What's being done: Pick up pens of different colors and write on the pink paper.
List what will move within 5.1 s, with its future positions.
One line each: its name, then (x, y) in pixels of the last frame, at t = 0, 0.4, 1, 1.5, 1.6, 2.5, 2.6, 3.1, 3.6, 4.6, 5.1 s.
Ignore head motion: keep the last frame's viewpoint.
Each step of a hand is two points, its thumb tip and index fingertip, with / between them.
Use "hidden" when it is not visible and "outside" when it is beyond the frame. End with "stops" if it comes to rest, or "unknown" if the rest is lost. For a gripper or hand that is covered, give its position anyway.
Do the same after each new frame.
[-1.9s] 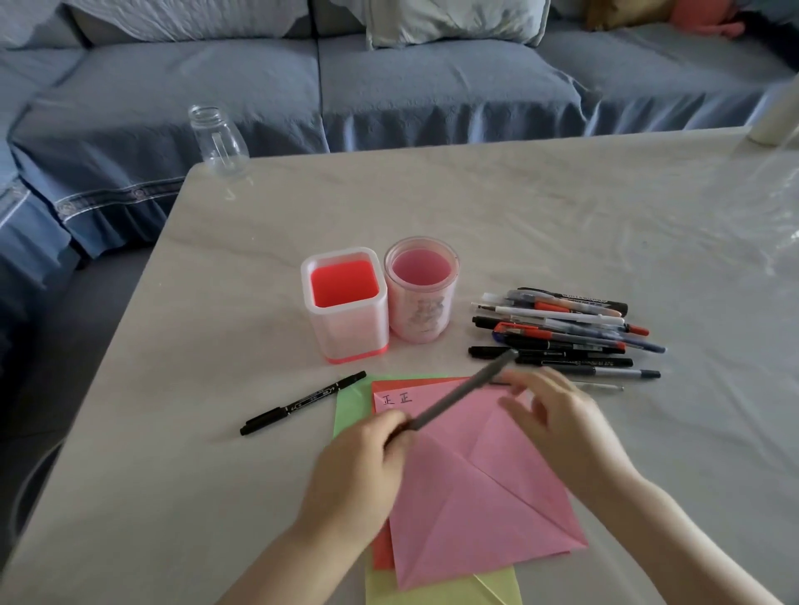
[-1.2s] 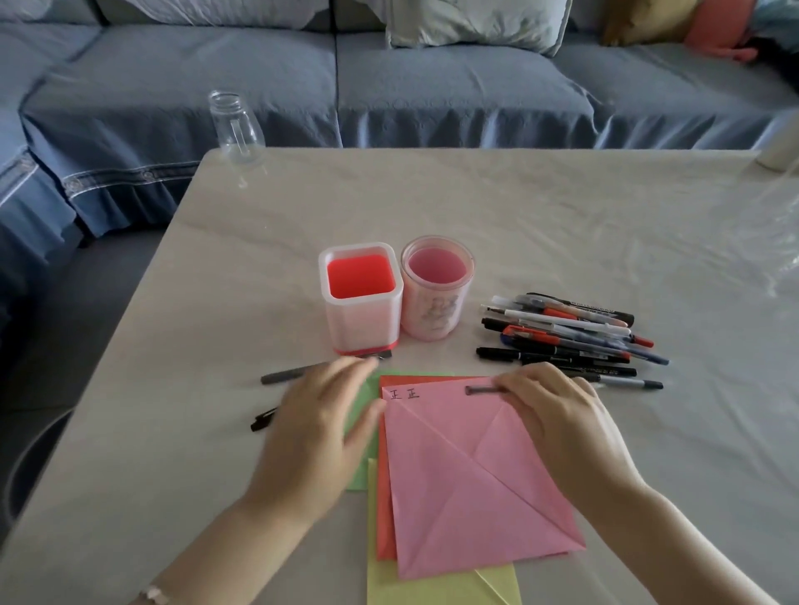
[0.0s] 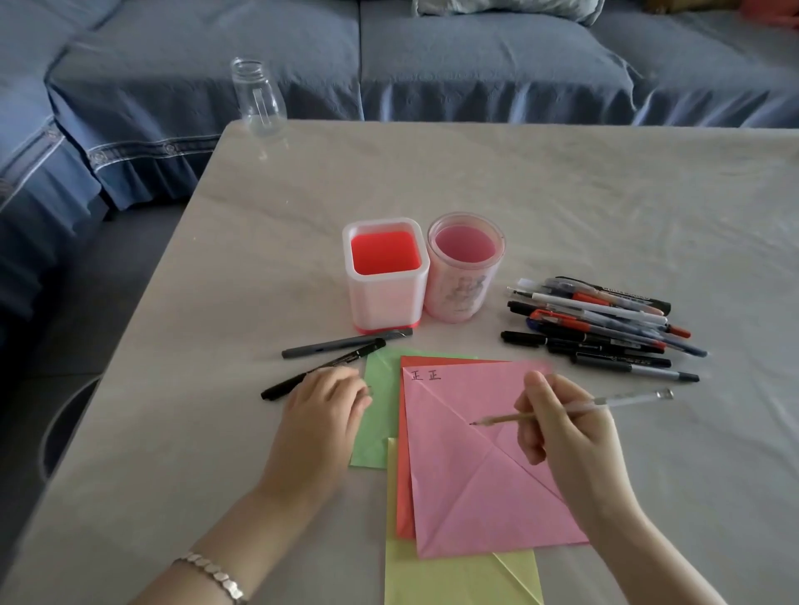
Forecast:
clear slim gel pen: (574, 408) (571, 404) (520, 352) (510, 357) (507, 356) (529, 367) (532, 370) (587, 381) (588, 412) (576, 421) (566, 426)
clear pen cap: hidden hidden (364, 391) (364, 391) (364, 391) (364, 391) (364, 391) (364, 391) (353, 391) (424, 402) (425, 411)
left hand: (363, 394)/(363, 393) (414, 410)/(414, 377) (459, 479)/(465, 439) (462, 473)/(466, 437) (462, 472)/(466, 438) (466, 467)/(462, 429) (467, 468)/(458, 431) (466, 464)/(455, 424) (406, 418)/(413, 389) (430, 416)/(430, 398) (443, 420)/(445, 399)
right hand: (529, 370)/(522, 414) (521, 367)/(499, 382) (476, 327)/(488, 370) (471, 337)/(485, 372) (470, 338)/(484, 372) (480, 347)/(494, 385) (484, 348)/(496, 386) (531, 363)/(544, 398) (523, 379)/(521, 400) (555, 365)/(514, 404) (546, 380)/(507, 420)

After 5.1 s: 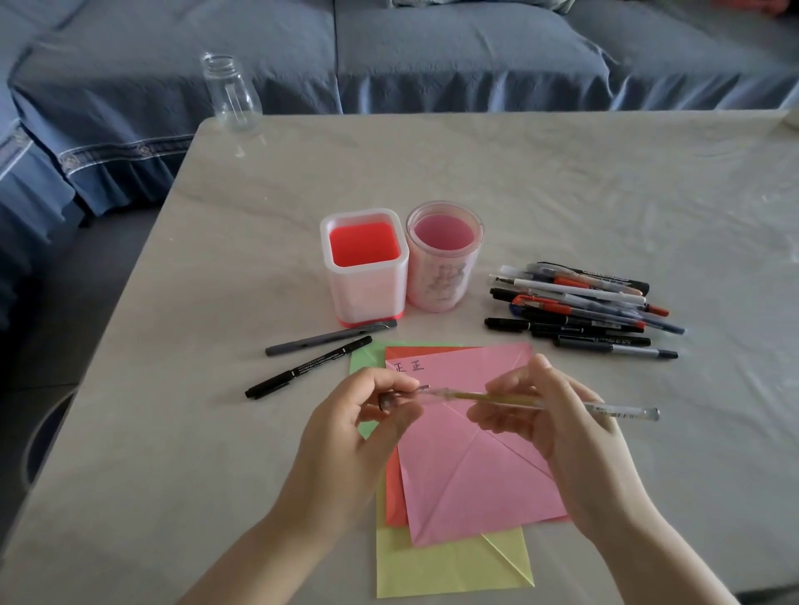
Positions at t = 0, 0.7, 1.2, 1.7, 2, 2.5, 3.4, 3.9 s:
clear slim gel pen: (544, 403) (521, 378) (84, 393) hidden hidden hidden hidden hidden
gray and black rollerball pen: (617, 347) (617, 347) (617, 347) (617, 347) (617, 347) (617, 347) (550, 365) (520, 372)
long black pen cap: (576, 342) (576, 342) hidden hidden hidden hidden (505, 381) (469, 396)
left hand: (426, 405)/(427, 385) (469, 391)/(461, 418) (61, 419)/(50, 406) (7, 406)/(4, 393) (103, 376)/(114, 362) (416, 360)/(425, 354) (523, 388)/(521, 359) (485, 395)/(493, 393)
right hand: (525, 360)/(488, 402) (471, 337)/(495, 386) (186, 381)/(189, 398) (177, 393)/(167, 402) (249, 393)/(239, 404) (535, 356)/(519, 352) (513, 374)/(500, 365) (466, 343)/(507, 390)

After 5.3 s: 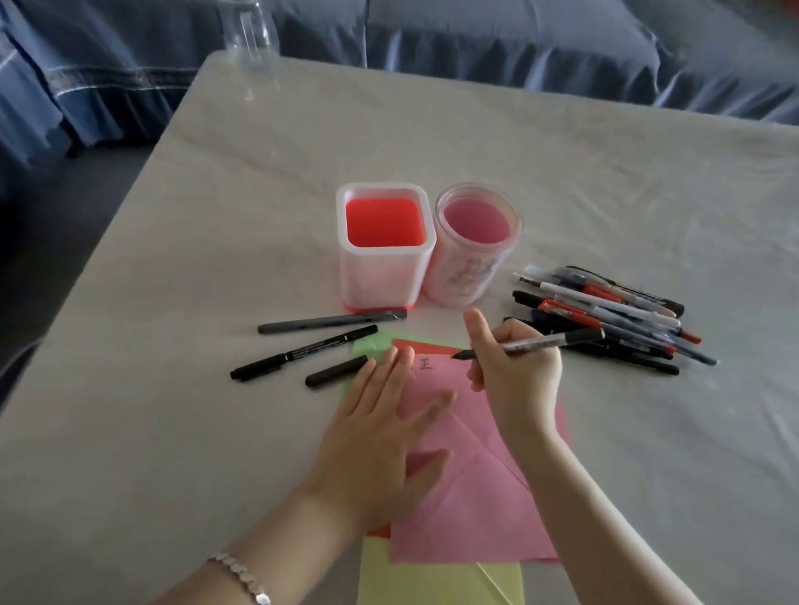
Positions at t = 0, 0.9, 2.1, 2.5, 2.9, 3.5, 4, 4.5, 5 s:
gray and black rollerball pen: (529, 344) (508, 352) (508, 351) (508, 352) (546, 359) (624, 441) (677, 459) (644, 459) (630, 483)
long black pen cap: (337, 372) (337, 372) (337, 372) (337, 372) (337, 372) (344, 380) (441, 412) (491, 452) (391, 400)
left hand: (443, 443)/(446, 392) (446, 445)/(446, 393) (446, 445)/(444, 392) (447, 446)/(446, 391) (445, 448)/(443, 395) (338, 392)/(338, 378) (458, 424)/(471, 404) (523, 458)/(528, 458) (585, 478)/(568, 503)
right hand: (472, 310)/(482, 358) (465, 330)/(474, 367) (465, 333)/(474, 369) (466, 336)/(477, 372) (497, 334)/(500, 369) (543, 396)/(553, 431) (763, 427)/(559, 401) (618, 392)/(635, 470) (590, 430)/(600, 477)

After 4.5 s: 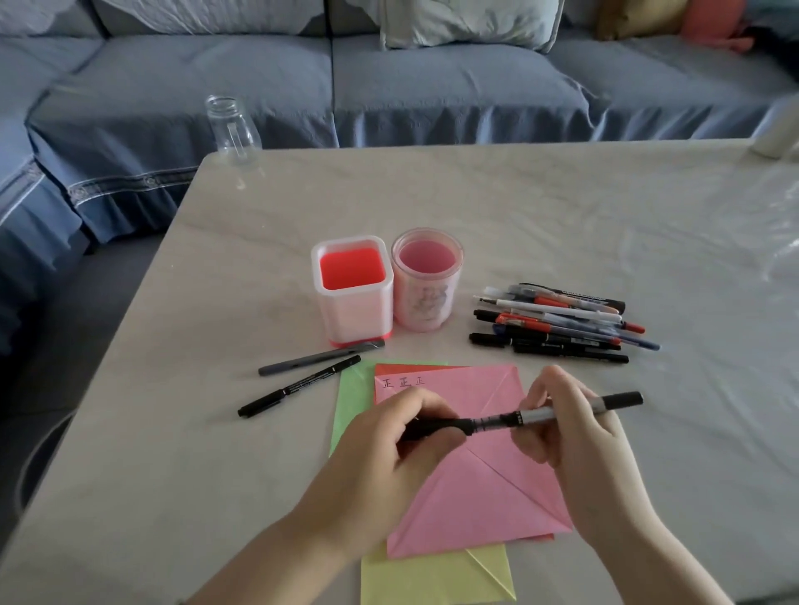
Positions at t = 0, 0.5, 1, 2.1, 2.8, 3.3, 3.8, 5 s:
gray and black rollerball pen: (549, 413) (543, 434) (341, 370) (310, 365) stops
long black pen cap: (437, 428) (364, 406) (313, 391) (273, 372) stops
red gel pen: (557, 331) (557, 331) (543, 324) (489, 402) (556, 415) (537, 381) (502, 359) (498, 360)
red pen cap: hidden hidden hidden (424, 424) (354, 404) (319, 394) stops
left hand: (465, 431)/(467, 428) (514, 438)/(504, 461) (317, 393)/(322, 382) (434, 416)/(447, 424) (319, 419)/(340, 402) (439, 439)/(435, 401) stops
right hand: (536, 370)/(545, 423) (509, 398)/(529, 437) (545, 325)/(532, 307) (438, 382)/(449, 408) (508, 381)/(525, 423) (481, 348)/(475, 363) (451, 353)/(463, 369) (446, 355)/(461, 373)

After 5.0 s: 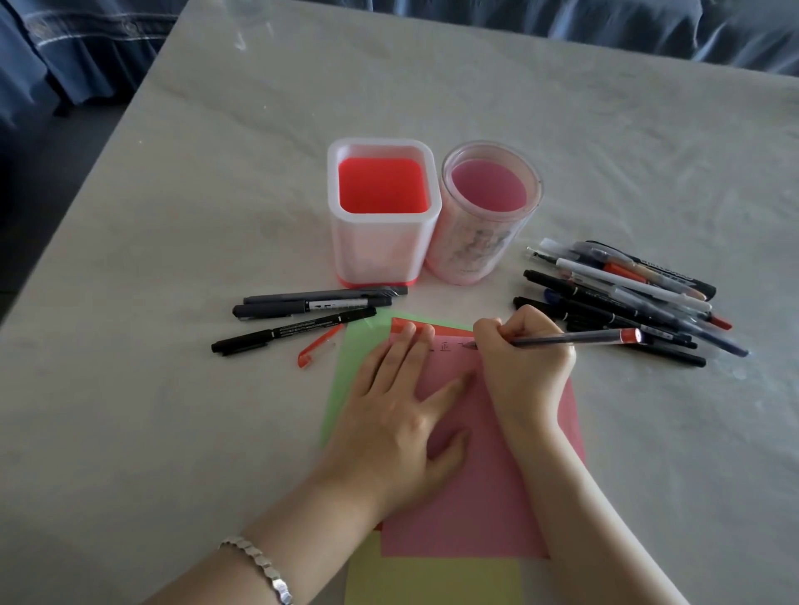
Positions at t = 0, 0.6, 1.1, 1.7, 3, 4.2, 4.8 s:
red gel pen: (552, 339) (555, 339) (550, 339) (610, 355) (735, 465) (452, 358) (337, 305)
red pen cap: (320, 344) (320, 344) (320, 344) (320, 344) (474, 410) (395, 375) (338, 352)
slim black marker: (652, 351) (652, 351) (652, 351) (652, 351) (652, 351) (652, 351) (638, 374)
left hand: (460, 429)/(463, 378) (461, 430)/(464, 379) (461, 429)/(464, 376) (460, 430)/(461, 381) (481, 429)/(495, 413) (391, 374)/(397, 388) (293, 329)/(294, 312)
right hand: (485, 321)/(505, 351) (487, 324)/(509, 352) (479, 325)/(502, 352) (526, 325)/(540, 347) (694, 369)/(631, 449) (616, 353)/(600, 321) (600, 330)/(602, 301)

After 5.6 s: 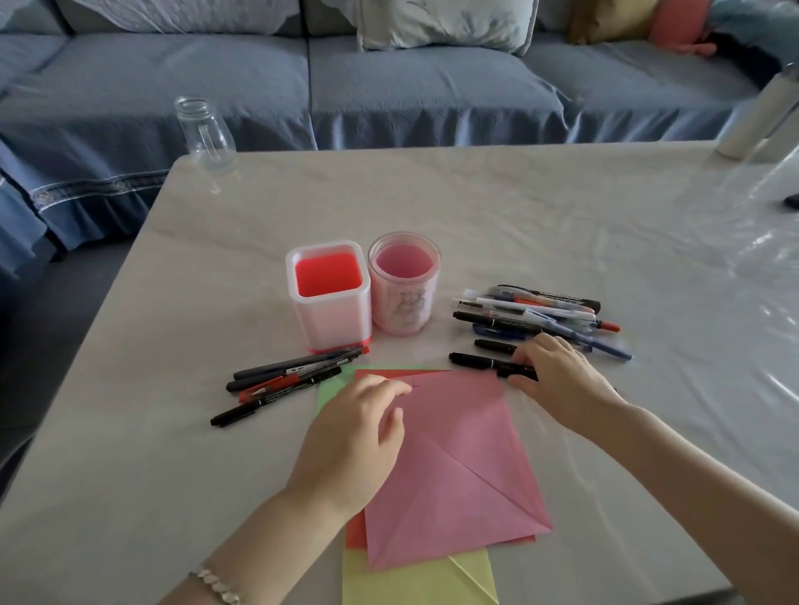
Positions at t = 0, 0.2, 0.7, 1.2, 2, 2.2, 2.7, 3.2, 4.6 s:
black twin-tip marker: (512, 368) (510, 373) (490, 391) (509, 404) (533, 388) (530, 367) (484, 361) stops
short black marker cap: (469, 361) (467, 364) (446, 393) (457, 429) (298, 421) stops
left hand: (397, 409)/(409, 390) (413, 400)/(428, 377) (447, 400)/(454, 377) (474, 436)/(482, 425) (429, 437)/(435, 401) (438, 442)/(442, 392) (429, 455)/(433, 409) stops
right hand: (506, 371)/(507, 355) (505, 375)/(505, 356) (460, 401)/(451, 385) (447, 378)/(486, 418) (497, 352)/(474, 366) (480, 336)/(475, 355) (450, 345)/(461, 381) (444, 352)/(456, 383) (448, 355)/(460, 384)

